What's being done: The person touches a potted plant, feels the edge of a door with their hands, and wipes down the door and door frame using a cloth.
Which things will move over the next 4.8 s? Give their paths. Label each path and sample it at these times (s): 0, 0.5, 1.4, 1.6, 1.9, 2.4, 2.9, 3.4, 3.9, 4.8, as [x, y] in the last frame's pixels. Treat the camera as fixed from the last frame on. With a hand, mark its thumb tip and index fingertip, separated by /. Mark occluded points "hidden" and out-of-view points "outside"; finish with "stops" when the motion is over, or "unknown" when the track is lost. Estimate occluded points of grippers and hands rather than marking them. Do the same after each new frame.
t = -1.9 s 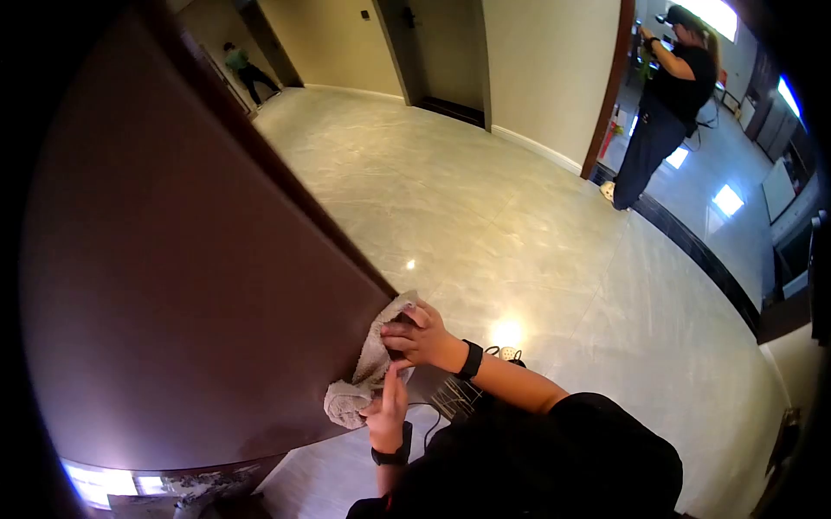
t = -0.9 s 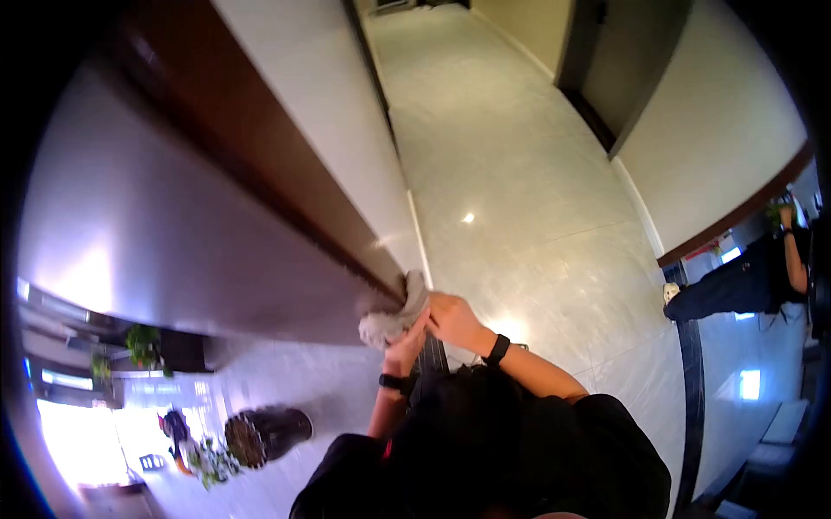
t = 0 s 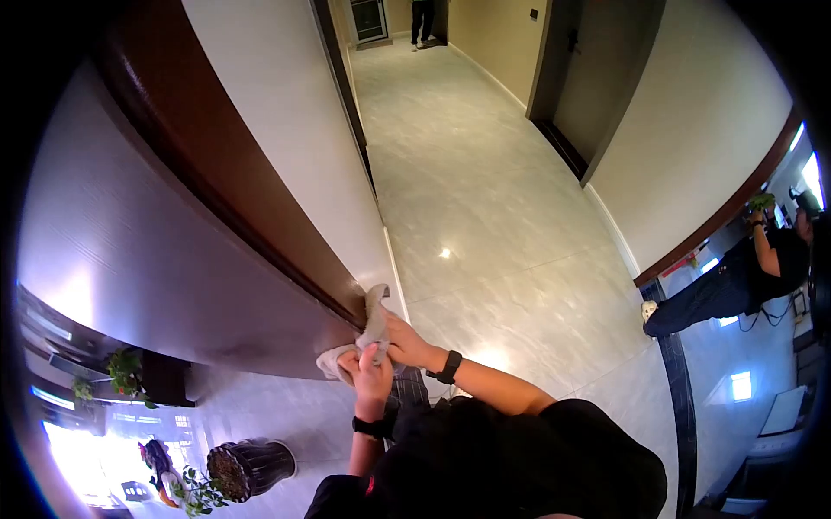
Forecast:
gray-beige cleaning cloth: [367, 337] [370, 350] [374, 343] [377, 353] [353, 348] [284, 278] [420, 394] [454, 389] [419, 378] [375, 376]
left hand: [381, 350]/[373, 334] [379, 350]/[376, 333] [390, 357]/[382, 346] [387, 364]/[382, 361] [355, 346]/[350, 334] [312, 317]/[271, 275] [439, 405]/[423, 379] [464, 392]/[439, 363] [388, 384]/[372, 366] [312, 399]/[308, 384]
right hand: [383, 337]/[370, 324] [392, 335]/[385, 304] [390, 341]/[380, 313] [393, 337]/[385, 312] [379, 324]/[371, 287] [312, 270]/[304, 213] [431, 406]/[418, 398] [473, 399]/[462, 383] [459, 375]/[445, 366] [444, 350]/[433, 336]

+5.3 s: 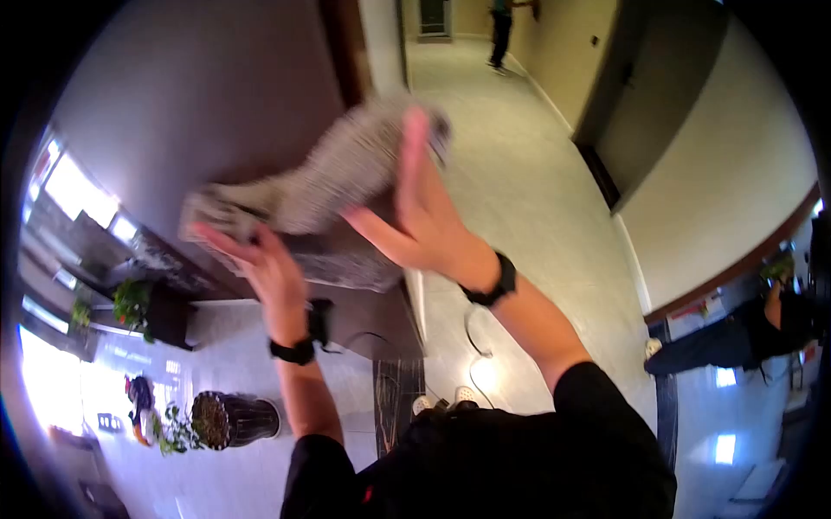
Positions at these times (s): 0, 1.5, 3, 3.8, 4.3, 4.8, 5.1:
gray-beige cleaning cloth: [325, 192] [366, 265] [378, 278] [419, 309] [428, 214] [428, 96] [410, 63]
left hand: [238, 207]/[171, 212] [369, 292]/[333, 258] [383, 286]/[361, 278] [432, 351]/[409, 338] [426, 240]/[415, 230] [404, 99]/[399, 94] [412, 69]/[393, 59]
right hand: [330, 187]/[383, 76] [378, 287]/[379, 233] [386, 255]/[392, 203] [432, 284]/[416, 279] [445, 200]/[436, 187] [450, 98]/[446, 89] [423, 67]/[419, 56]

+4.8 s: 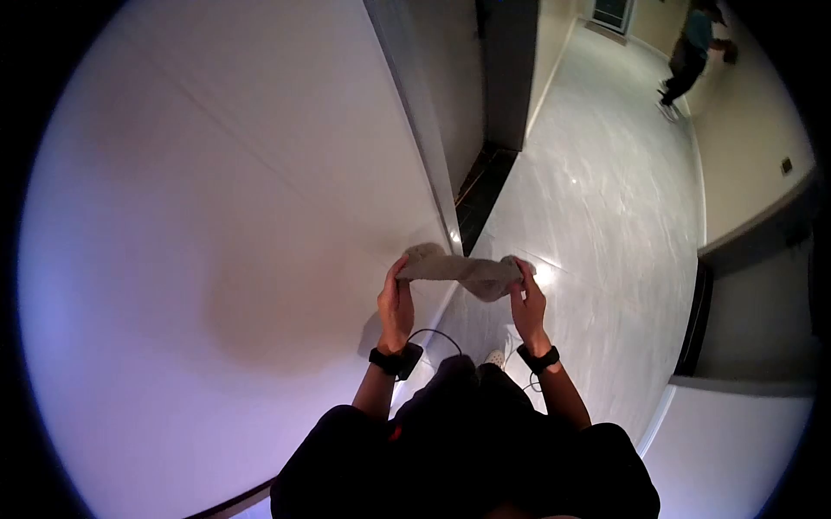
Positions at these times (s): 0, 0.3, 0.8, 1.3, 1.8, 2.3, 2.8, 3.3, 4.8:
gray-beige cleaning cloth: [465, 272] [442, 202] [439, 190] [421, 203] [471, 155] [471, 165] [479, 209] [455, 146] [368, 458]
left hand: [407, 273]/[407, 254] [431, 233]/[384, 207] [449, 219]/[413, 200] [438, 185]/[403, 203] [476, 133]/[459, 145] [481, 135]/[459, 168] [490, 204]/[475, 225] [444, 180]/[436, 206] [371, 475]/[341, 492]
right hand: [513, 280]/[518, 255] [483, 205]/[491, 166] [445, 147]/[411, 122] [447, 206]/[426, 207] [466, 174]/[423, 152] [442, 181]/[408, 165] [474, 207]/[459, 209] [451, 106]/[422, 92] [401, 403]/[373, 401]

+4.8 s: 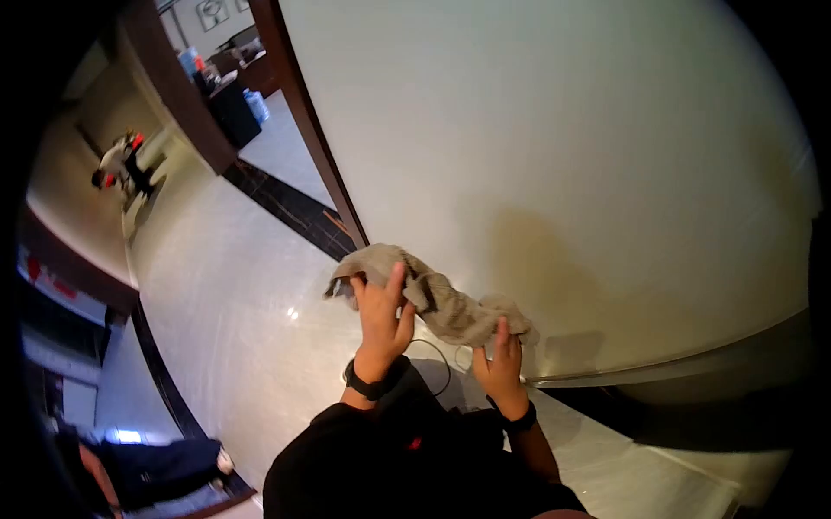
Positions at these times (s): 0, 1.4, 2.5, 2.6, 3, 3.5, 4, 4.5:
gray-beige cleaning cloth: [428, 295] [314, 166] [316, 139] [318, 138] [330, 169] [326, 163] [332, 173] [308, 131]
left hand: [406, 296]/[398, 258] [303, 163]/[301, 135] [319, 136]/[308, 123] [321, 142]/[309, 126] [321, 158]/[313, 136] [320, 165]/[316, 139] [345, 184]/[357, 166] [314, 141]/[328, 112]
right hand: [482, 336]/[497, 308] [317, 185]/[332, 157] [312, 145]/[311, 132] [311, 149]/[309, 133] [329, 174]/[342, 166] [324, 170]/[341, 164] [323, 158]/[346, 161] [283, 130]/[313, 113]

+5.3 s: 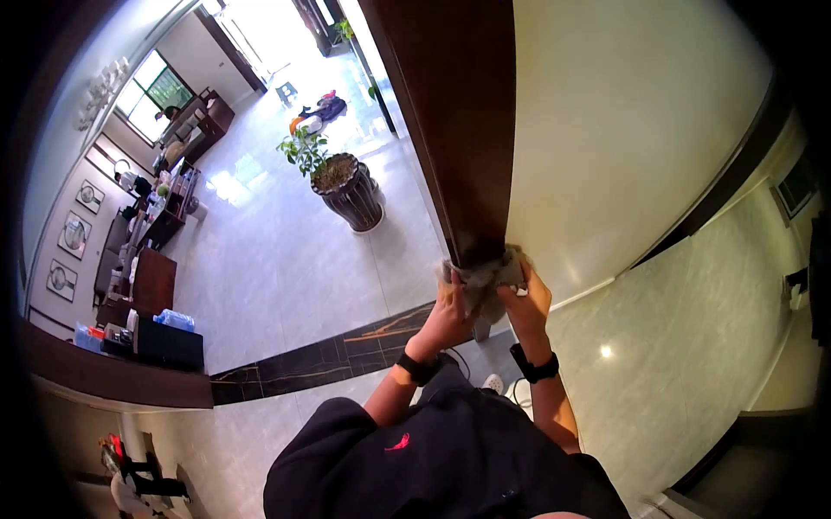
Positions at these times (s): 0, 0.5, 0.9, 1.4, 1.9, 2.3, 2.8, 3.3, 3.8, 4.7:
gray-beige cleaning cloth: [483, 282] [477, 252] [491, 331] [468, 294] [472, 272] [479, 304] [468, 243] [503, 321] [566, 360] [671, 331]
left hand: [480, 309]/[455, 271] [476, 279]/[461, 239] [438, 332]/[438, 325] [395, 279]/[378, 248] [473, 291]/[480, 277] [469, 290]/[476, 280] [469, 261]/[463, 241] [475, 330]/[469, 322] [568, 327]/[576, 320] [647, 277]/[650, 265]
right hand: [504, 287]/[517, 258] [502, 279]/[517, 242] [549, 343]/[550, 333] [499, 314]/[534, 276] [468, 300]/[465, 281] [477, 312]/[477, 286] [476, 259]/[480, 244] [514, 328]/[515, 318] [588, 352]/[581, 342] [714, 352]/[709, 355]

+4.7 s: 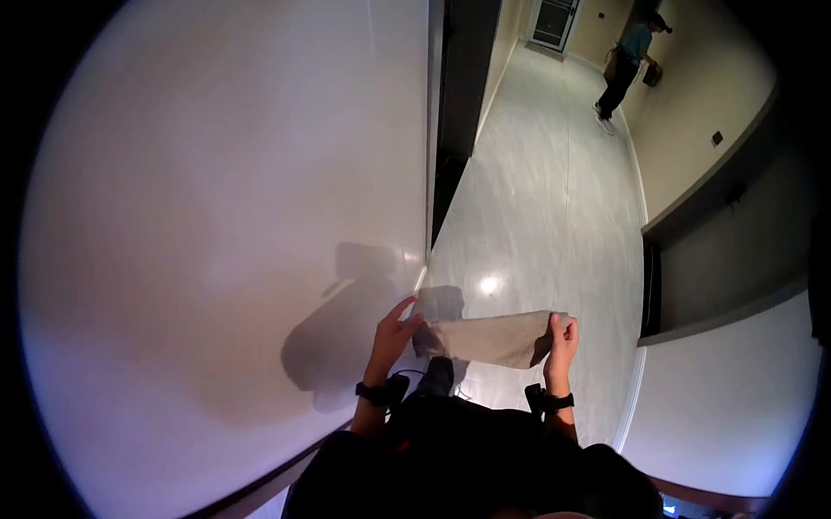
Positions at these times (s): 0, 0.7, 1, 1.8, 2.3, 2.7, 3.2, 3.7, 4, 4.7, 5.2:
gray-beige cleaning cloth: [491, 340] [493, 169] [448, 56] [467, 238] [429, 458] [320, 505] [275, 485] [272, 474] [231, 497] [241, 463] [139, 495]
left hand: [420, 313]/[416, 294] [483, 193]/[452, 160] [456, 78]/[438, 44] [425, 312]/[400, 300] [407, 517]/[407, 508] outside [261, 485]/[255, 460] [233, 452]/[212, 438] [239, 489]/[200, 481] [230, 444]/[207, 429] unknown
right hand: [560, 310]/[558, 314] [506, 169]/[507, 141] [442, 27]/[434, 18] [488, 220]/[494, 220] [439, 417]/[437, 424] [293, 485]/[294, 488] [249, 496]/[233, 479] [296, 467]/[310, 441] [251, 508]/[253, 499] [264, 485]/[256, 482] [210, 509]/[198, 504]

